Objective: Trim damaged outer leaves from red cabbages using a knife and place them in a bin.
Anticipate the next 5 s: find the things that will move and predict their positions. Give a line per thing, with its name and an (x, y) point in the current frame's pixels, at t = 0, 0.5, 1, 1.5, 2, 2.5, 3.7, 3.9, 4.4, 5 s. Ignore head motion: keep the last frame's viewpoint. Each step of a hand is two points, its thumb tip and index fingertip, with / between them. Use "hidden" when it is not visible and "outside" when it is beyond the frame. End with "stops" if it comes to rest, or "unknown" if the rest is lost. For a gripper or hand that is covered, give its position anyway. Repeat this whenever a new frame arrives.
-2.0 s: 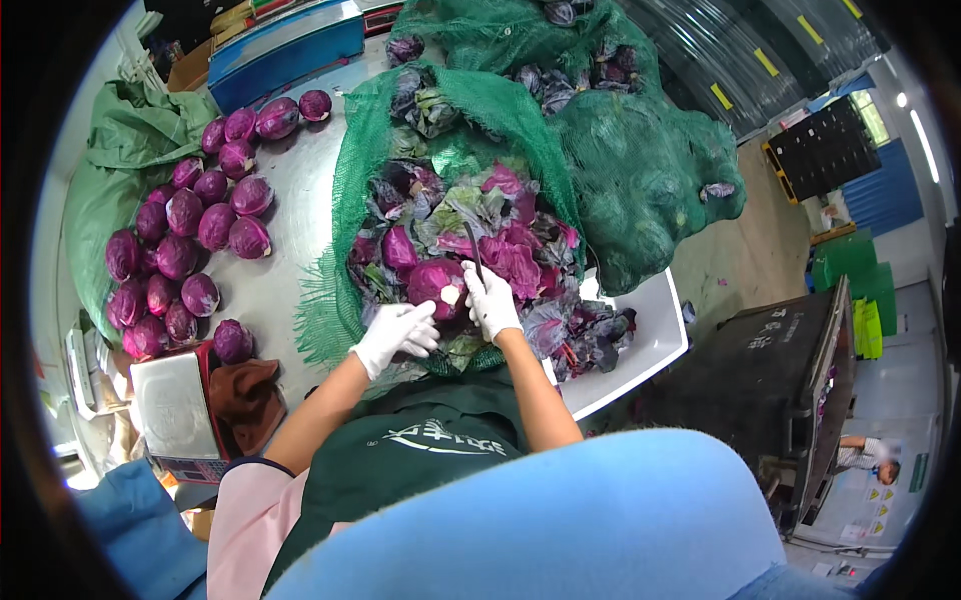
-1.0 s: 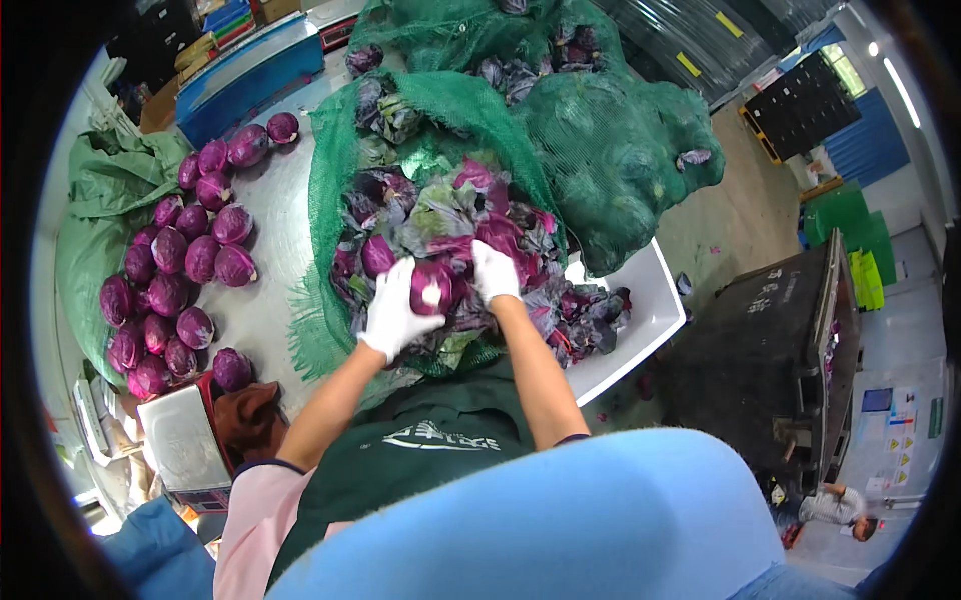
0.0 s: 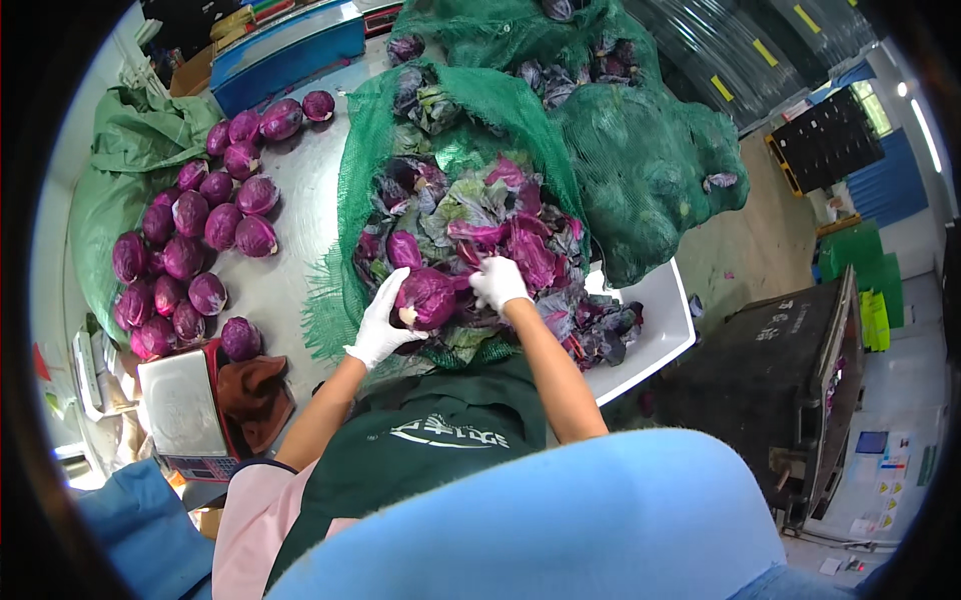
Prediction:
red cabbage: (425, 298) (417, 298) (415, 295) (419, 290) (417, 291) (412, 292) (419, 294) (432, 298) (448, 288) (444, 287)
small knife: hidden hidden (446, 297) hidden hidden hidden (472, 266) (449, 268) hidden hidden
left hand: (426, 337)/(408, 269) (422, 336)/(399, 269) (417, 332)/(396, 265) (422, 326)/(395, 262) (420, 328)/(395, 262) (415, 329)/(394, 262) (428, 328)/(402, 268) (448, 331)/(423, 266) (462, 319)/(430, 263) (460, 316)/(428, 261)
right hand: (473, 279)/(476, 284) (438, 303)/(436, 284) (447, 333)/(453, 328) (423, 313)/(454, 277) (431, 306)/(458, 272) (487, 281)/(506, 254) (453, 290)/(449, 294) (450, 294)/(463, 271) (468, 282)/(471, 267) (456, 288)/(471, 262)

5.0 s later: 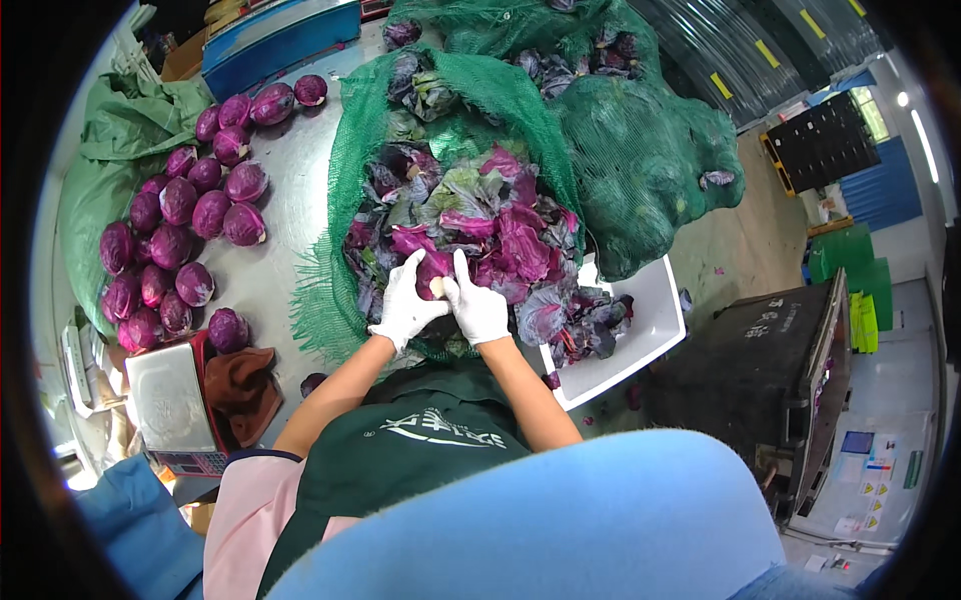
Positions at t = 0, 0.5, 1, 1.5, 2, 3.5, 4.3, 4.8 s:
red cabbage: (435, 277) (433, 278) (424, 288) (403, 286) (371, 266) (425, 260) (429, 273) (435, 261)
small knife: hidden hidden (517, 237) (446, 259) (491, 238) (439, 246) hidden hidden
left hand: (452, 307)/(420, 250) (451, 310)/(419, 253) (420, 322)/(400, 261) (400, 294)/(386, 262) (325, 262)/(363, 247) (450, 284)/(422, 234) (441, 303)/(417, 244) (449, 289)/(422, 239)
right hand: (448, 279)/(464, 252) (446, 278)/(460, 253) (497, 258)/(496, 259) (426, 296)/(444, 268) (468, 273)/(484, 247) (447, 268)/(458, 240) (444, 279)/(454, 245) (461, 242)/(462, 246)

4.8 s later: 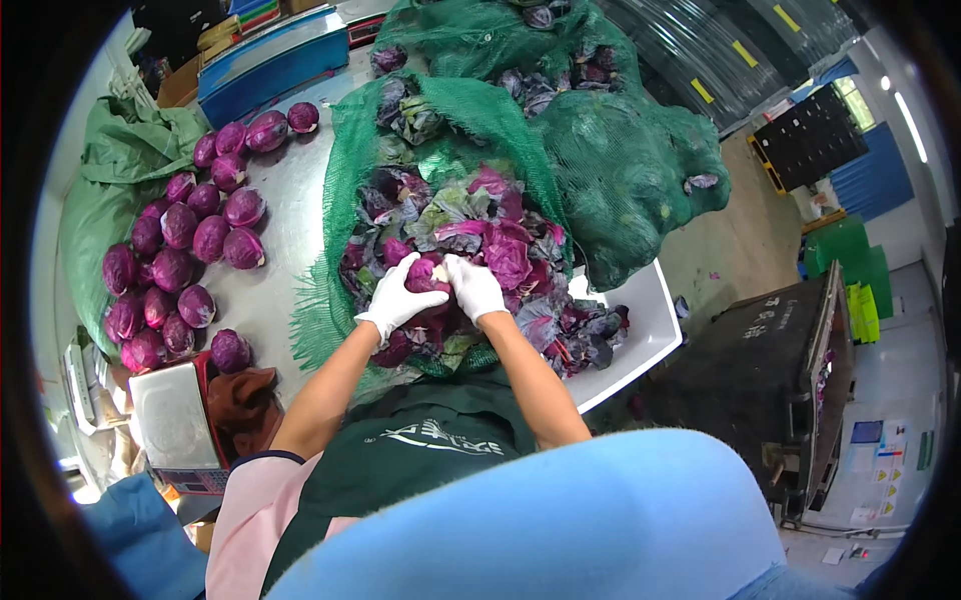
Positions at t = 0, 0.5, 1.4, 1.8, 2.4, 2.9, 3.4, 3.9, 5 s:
red cabbage: (428, 279) (389, 306) (410, 291) (408, 297) (391, 306) (381, 298) (387, 305) (380, 282) (399, 306)
small knife: hidden hidden (398, 294) (410, 285) (434, 270) (412, 278) (409, 285) (403, 278) (438, 256)
left hand: (442, 305)/(414, 258) (412, 314)/(385, 288) (430, 308)/(413, 283) (432, 328)/(391, 278) (393, 303)/(382, 280) (370, 283)/(377, 268) (365, 276)/(384, 273) (337, 263)/(382, 259) (367, 272)/(407, 275)
right hand: (451, 260)/(454, 264) (409, 285)/(415, 276) (415, 307)/(429, 269) (411, 297)/(422, 271) (422, 302)/(449, 252) (406, 313)/(407, 289) (419, 333)/(423, 323) (399, 308)/(407, 268) (428, 302)/(430, 280)

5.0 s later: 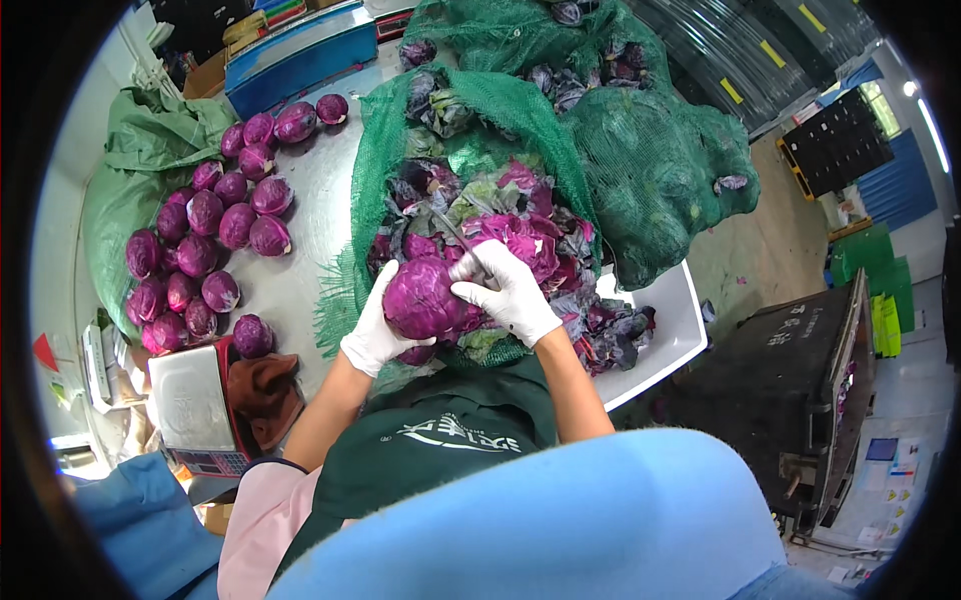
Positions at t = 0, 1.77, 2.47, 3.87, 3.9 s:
red cabbage: (423, 297) (439, 306) (444, 299) (412, 282) (408, 282)
small knife: (464, 247) (438, 298) (455, 305) (494, 252) (488, 253)
left hand: (392, 262)/(433, 267) (413, 264)/(441, 279) (408, 257)/(450, 279) (383, 271)/(438, 273) (380, 272)/(436, 275)
right hand: (452, 293)/(455, 271) (461, 334)/(458, 310) (461, 327)/(458, 309) (473, 287)/(473, 270) (468, 289)/(467, 272)

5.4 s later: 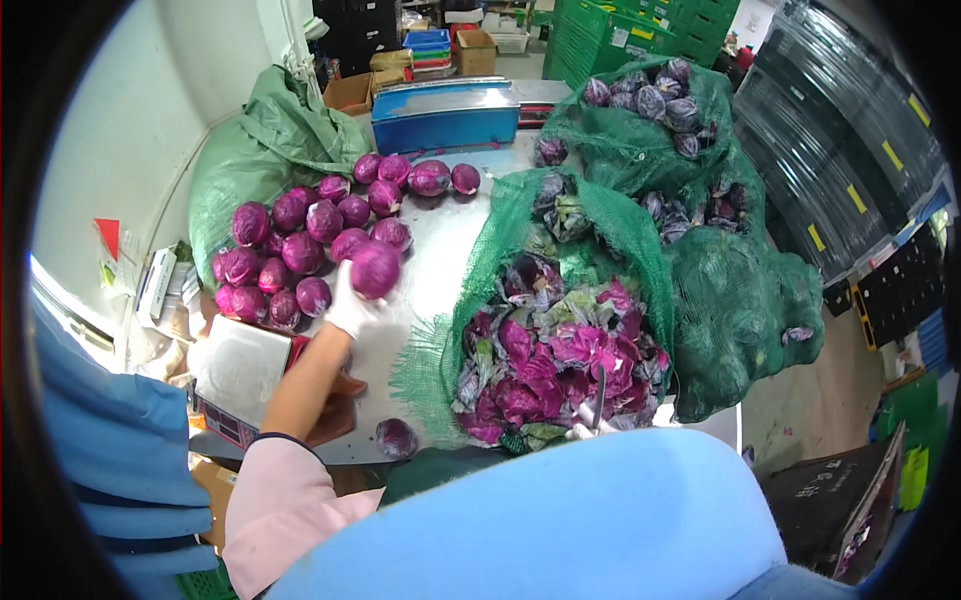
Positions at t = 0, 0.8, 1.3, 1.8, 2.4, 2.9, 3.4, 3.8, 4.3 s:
red cabbage: (374, 268) (334, 163) stops
small knife: (599, 396) (548, 413) hidden hidden hidden hidden hidden (597, 388) (582, 362)
red cabbage: hidden hidden hidden hidden hidden (578, 266) (529, 318) (560, 346) (560, 344)
left hand: (353, 254)/(387, 259) (578, 255)/(577, 252) (603, 225)/(594, 206) (615, 217)/(611, 215) (618, 245)/(615, 229) (594, 242)/(588, 234) (535, 317)/(535, 287) (561, 377)/(546, 313) (561, 374)/(548, 314)
right hand: (575, 427)/(578, 408) (534, 431)/(532, 418) (621, 399)/(624, 391) (625, 398)/(629, 391) (625, 399)/(629, 395) (624, 395)/(627, 392) (600, 398)/(605, 395) (587, 384)/(596, 384) (575, 375)/(586, 374)

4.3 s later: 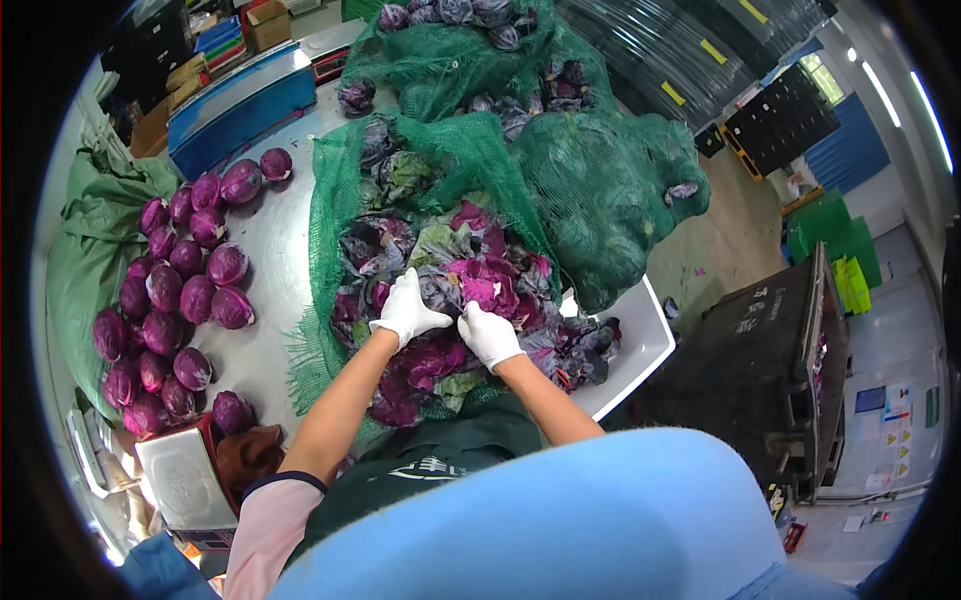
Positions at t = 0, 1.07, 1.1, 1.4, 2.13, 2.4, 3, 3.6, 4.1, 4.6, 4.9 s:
small knife: (463, 300) (430, 294) (429, 295) (420, 298) (400, 304) (402, 315) (453, 300) (463, 293) (446, 304) (445, 298) (495, 282)
red cabbage: (432, 292) (411, 313) (411, 315) (409, 337) (393, 350) (389, 349) (364, 330) (429, 324) (444, 319) (445, 322) (443, 341)
left hand: (447, 322)/(408, 266) (427, 318)/(412, 287) (426, 320)/(411, 289) (413, 351)/(394, 319) (411, 375)/(381, 327) (381, 349)/(376, 320) (338, 320)/(366, 314) (447, 361)/(411, 291) (461, 344)/(432, 293) (461, 347)/(434, 296) (452, 366)/(429, 311)
right hand: (462, 317)/(473, 310) (447, 320)/(440, 277) (447, 320)/(441, 276) (466, 301)/(469, 265) (404, 343)/(408, 325) (413, 352)/(409, 346) (442, 342)/(447, 323) (460, 316)/(449, 324) (457, 326)/(471, 309) (458, 316)/(464, 301) (491, 296)/(492, 292)

